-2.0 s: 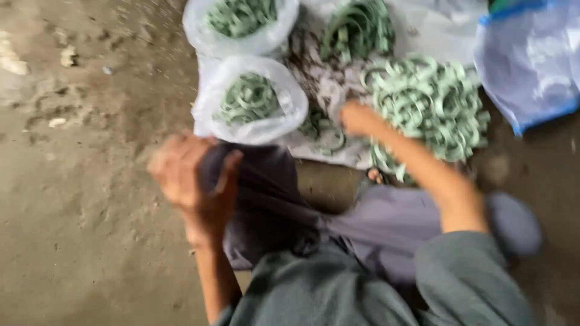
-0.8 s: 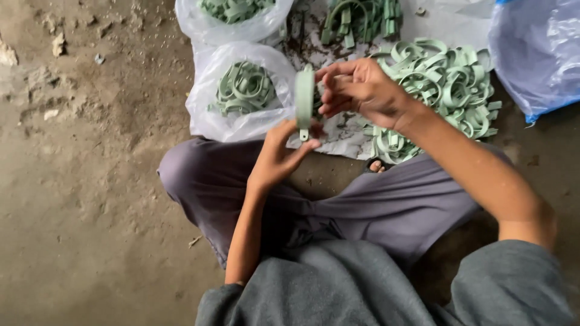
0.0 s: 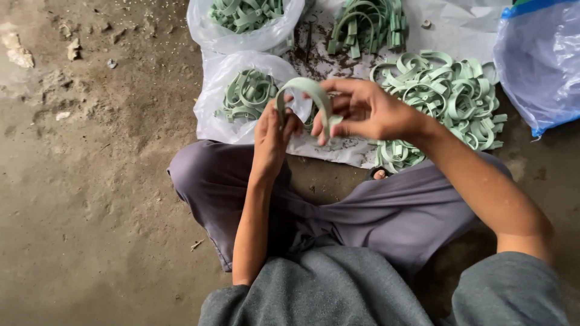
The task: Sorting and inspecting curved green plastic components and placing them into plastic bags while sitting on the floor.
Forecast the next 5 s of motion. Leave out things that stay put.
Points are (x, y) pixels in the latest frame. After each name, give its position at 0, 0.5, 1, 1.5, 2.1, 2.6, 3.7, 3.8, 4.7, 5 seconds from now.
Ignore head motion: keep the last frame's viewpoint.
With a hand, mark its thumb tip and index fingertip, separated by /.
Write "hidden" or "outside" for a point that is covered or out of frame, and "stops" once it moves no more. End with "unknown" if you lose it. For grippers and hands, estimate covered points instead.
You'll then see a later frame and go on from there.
clear plastic bag of green clamps: (248, 96) (248, 96) (248, 95) (247, 92) (246, 84) (236, 80) (263, 92) (268, 96) (254, 88) (263, 98)
curved green plastic clamp: (306, 92) (308, 118) hidden hidden hidden hidden hidden hidden hidden hidden
left hand: (273, 110)/(291, 99) (286, 107)/(303, 106) (325, 165)/(316, 148) (246, 186)/(240, 179) (212, 115)/(207, 98) (188, 116)/(175, 94) (256, 108)/(255, 102) (248, 94)/(246, 90) (236, 135)/(241, 115) (235, 109)/(239, 98)
right hand: (329, 138)/(304, 104) (315, 162)/(293, 117) (292, 105)/(277, 103) (278, 90)/(278, 82) (297, 73)/(283, 42) (292, 65)/(290, 47) (262, 145)/(255, 104) (276, 141)/(274, 123) (286, 103)/(281, 99) (315, 73)/(305, 72)

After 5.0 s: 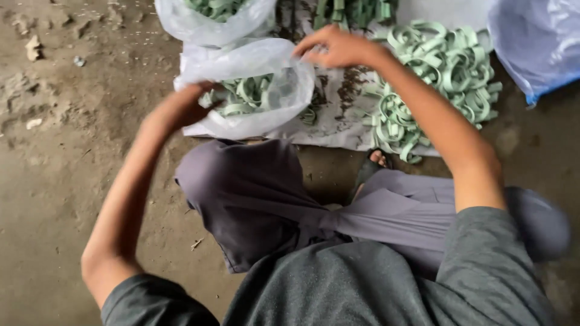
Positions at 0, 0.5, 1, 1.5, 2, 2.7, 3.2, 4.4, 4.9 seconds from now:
curved green plastic clamp: hidden hidden hidden (378, 107) (344, 125) (333, 128) (341, 156) hidden hidden
left hand: (221, 103)/(223, 91) (299, 149)/(279, 168) (336, 128)/(324, 121) (370, 149)/(367, 121) (361, 189)/(360, 151) (306, 130)/(320, 123) (309, 140)/(318, 127) (345, 168)/(335, 162) (299, 195)/(306, 185)
right hand: (304, 57)/(293, 57) (377, 133)/(385, 129) (385, 131)/(389, 129) (377, 101)/(366, 78) (367, 105)/(359, 107) (346, 167)/(335, 134) (345, 199)/(336, 187) (244, 104)/(240, 95) (397, 93)/(388, 90)

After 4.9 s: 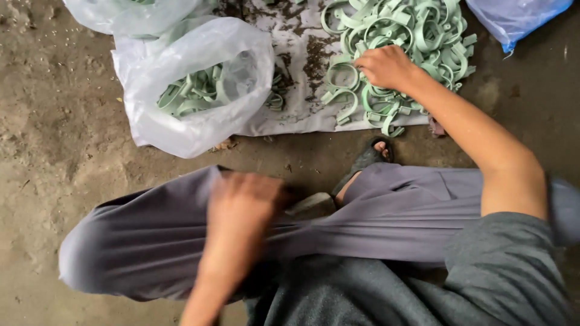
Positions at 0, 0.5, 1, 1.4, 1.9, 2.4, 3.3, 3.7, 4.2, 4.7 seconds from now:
curved green plastic clamp: hidden hidden (289, 82) (262, 88) (263, 105) (238, 118) hidden hidden hidden hidden
left hand: (267, 203)/(273, 190) (260, 245)/(244, 232) (283, 179)/(271, 168) (279, 127)/(260, 113) (280, 156)/(270, 130) (228, 132)/(212, 117) (232, 124)/(224, 125) (239, 121)/(233, 118) (254, 128)/(260, 162) (260, 126)/(269, 149)
right hand: (363, 66)/(353, 64) (365, 107)/(353, 107) (295, 101)/(292, 90) (269, 71)/(262, 80) (265, 84)/(247, 72) (254, 173)/(249, 138) (234, 109)/(221, 107) (190, 100)/(163, 86) (368, 55)/(363, 37) (382, 56)/(372, 45)

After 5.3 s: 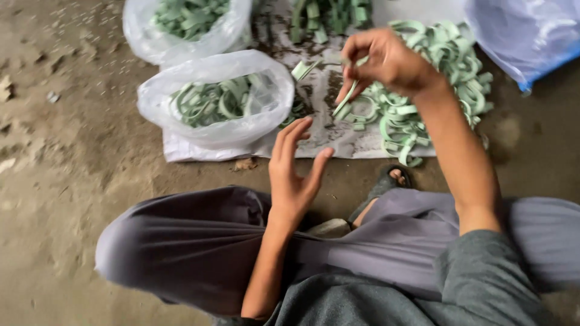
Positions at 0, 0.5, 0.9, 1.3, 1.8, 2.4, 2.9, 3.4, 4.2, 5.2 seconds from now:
curved green plastic clamp: (326, 77) (304, 128) (292, 112) (291, 124) (261, 85) hidden hidden hidden hidden hidden
curved green plastic clamp: hidden hidden hidden hidden hidden hidden hidden hidden outside (275, 112)
left hand: (324, 147)/(310, 123) (303, 164)/(304, 147) (287, 149)/(287, 129) (295, 155)/(274, 130) (297, 133)/(260, 114) (268, 110)/(266, 105) (308, 113)/(309, 124) (335, 113)/(328, 125) (311, 127)/(297, 109) (286, 147)/(273, 131)
right hand: (345, 75)/(347, 73) (310, 131)/(311, 128) (306, 152)/(301, 138) (303, 169)/(303, 157) (286, 99)/(283, 86) outside (407, 64)/(402, 63) (391, 91)/(388, 86) (351, 57)/(343, 45) (291, 137)/(287, 130)

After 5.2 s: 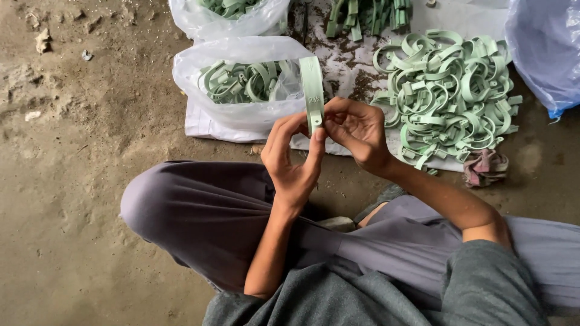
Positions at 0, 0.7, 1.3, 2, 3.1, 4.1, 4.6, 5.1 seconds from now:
curved green plastic clamp: (313, 92) (242, 87) hidden hidden hidden hidden hidden hidden
curved green plastic clamp: hidden hidden hidden hidden (453, 79) (320, 61) (334, 82) (267, 74)
left hand: (319, 128)/(309, 111) (331, 123)/(318, 99) (347, 128)/(323, 150) (359, 128)/(348, 130) (355, 127)/(345, 129) (323, 119)/(305, 97) (332, 137)/(307, 130) (329, 130)/(314, 132)
right hand: (323, 121)/(320, 114) (273, 91)/(261, 95) (321, 61)/(315, 59) (405, 99)/(401, 82) (469, 56)/(463, 65) (322, 111)/(330, 63) (323, 140)/(331, 112) (285, 98)/(280, 89)

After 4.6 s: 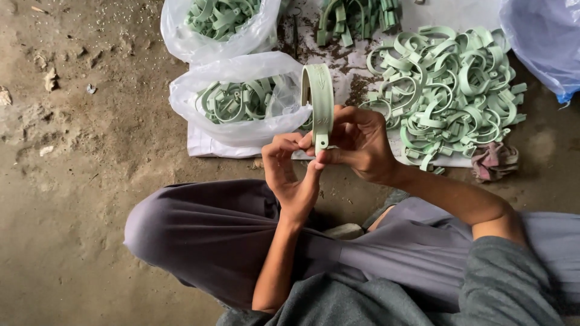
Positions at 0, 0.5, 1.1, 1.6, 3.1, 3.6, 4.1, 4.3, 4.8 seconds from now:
curved green plastic clamp: (320, 101) (260, 93) hidden hidden hidden hidden hidden hidden hidden
curved green plastic clamp: hidden hidden hidden hidden (381, 62) (377, 61) (347, 59) (335, 69) (327, 101)
left hand: (324, 155)/(298, 149) (320, 147)/(305, 150) (320, 144)/(311, 145) (322, 145)/(321, 168) (330, 153)/(342, 156) (324, 171)/(346, 169) (216, 174)/(240, 161) (224, 144)/(235, 137) (327, 145)/(324, 124)
right hand: (314, 158)/(320, 131) (280, 114)/(273, 106) (276, 106)/(267, 104) (376, 123)/(375, 114) (382, 77)/(387, 74) (377, 66)/(377, 66) (357, 83)/(353, 54) (349, 99)/(339, 63) (325, 87)/(327, 79)

